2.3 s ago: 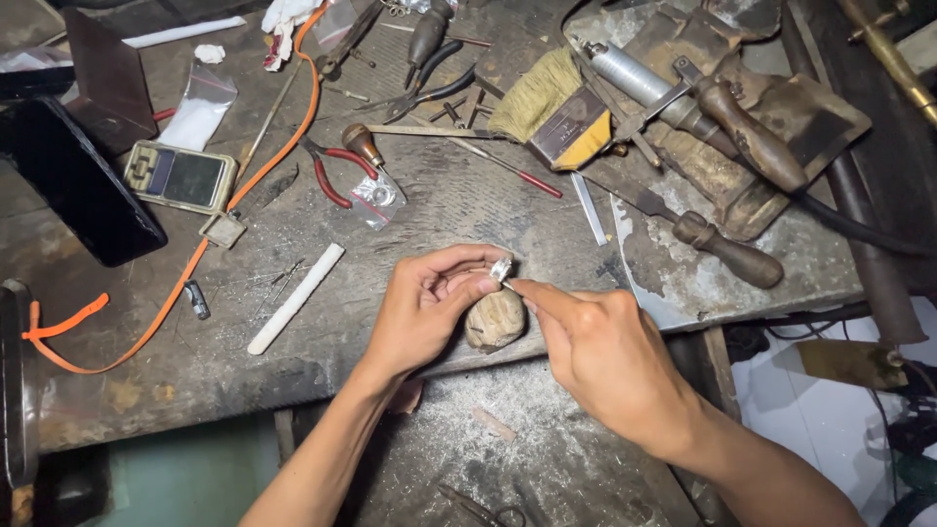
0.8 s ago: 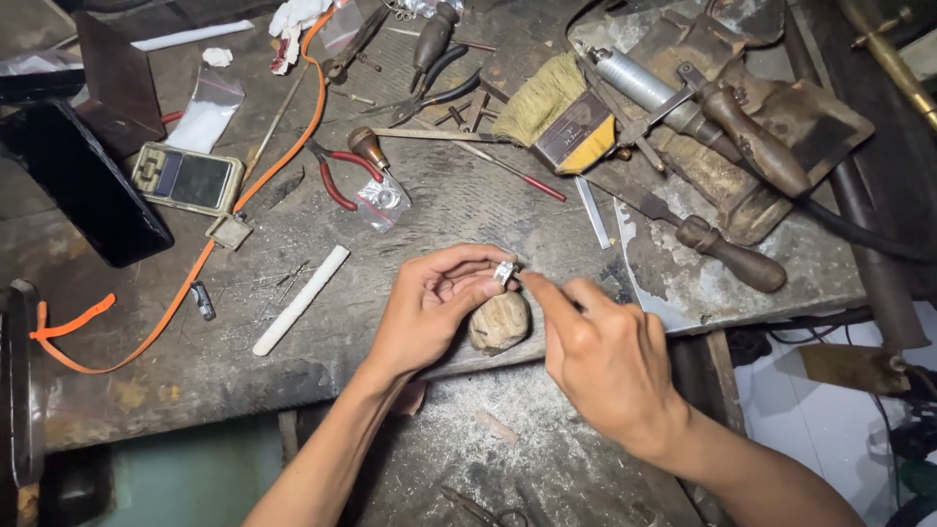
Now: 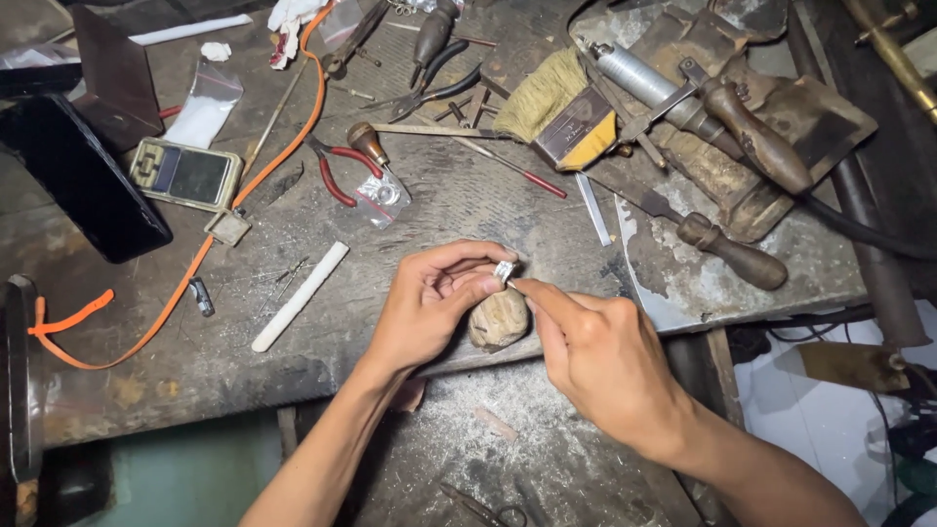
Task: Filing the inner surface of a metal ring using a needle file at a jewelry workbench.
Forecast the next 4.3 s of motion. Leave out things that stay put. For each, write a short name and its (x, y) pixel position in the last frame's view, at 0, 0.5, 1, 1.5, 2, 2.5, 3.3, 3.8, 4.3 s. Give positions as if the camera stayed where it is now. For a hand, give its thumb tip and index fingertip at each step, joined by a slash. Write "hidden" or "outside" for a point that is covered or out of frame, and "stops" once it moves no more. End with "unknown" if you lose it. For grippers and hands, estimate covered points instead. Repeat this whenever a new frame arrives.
right hand: (541, 307)/(519, 283) (550, 292)/(527, 270) (543, 304)/(523, 278) (543, 297)/(526, 271) (554, 310)/(529, 292) (548, 317)/(524, 290) (545, 316)/(525, 285) (545, 311)/(523, 282) (559, 298)/(534, 277)

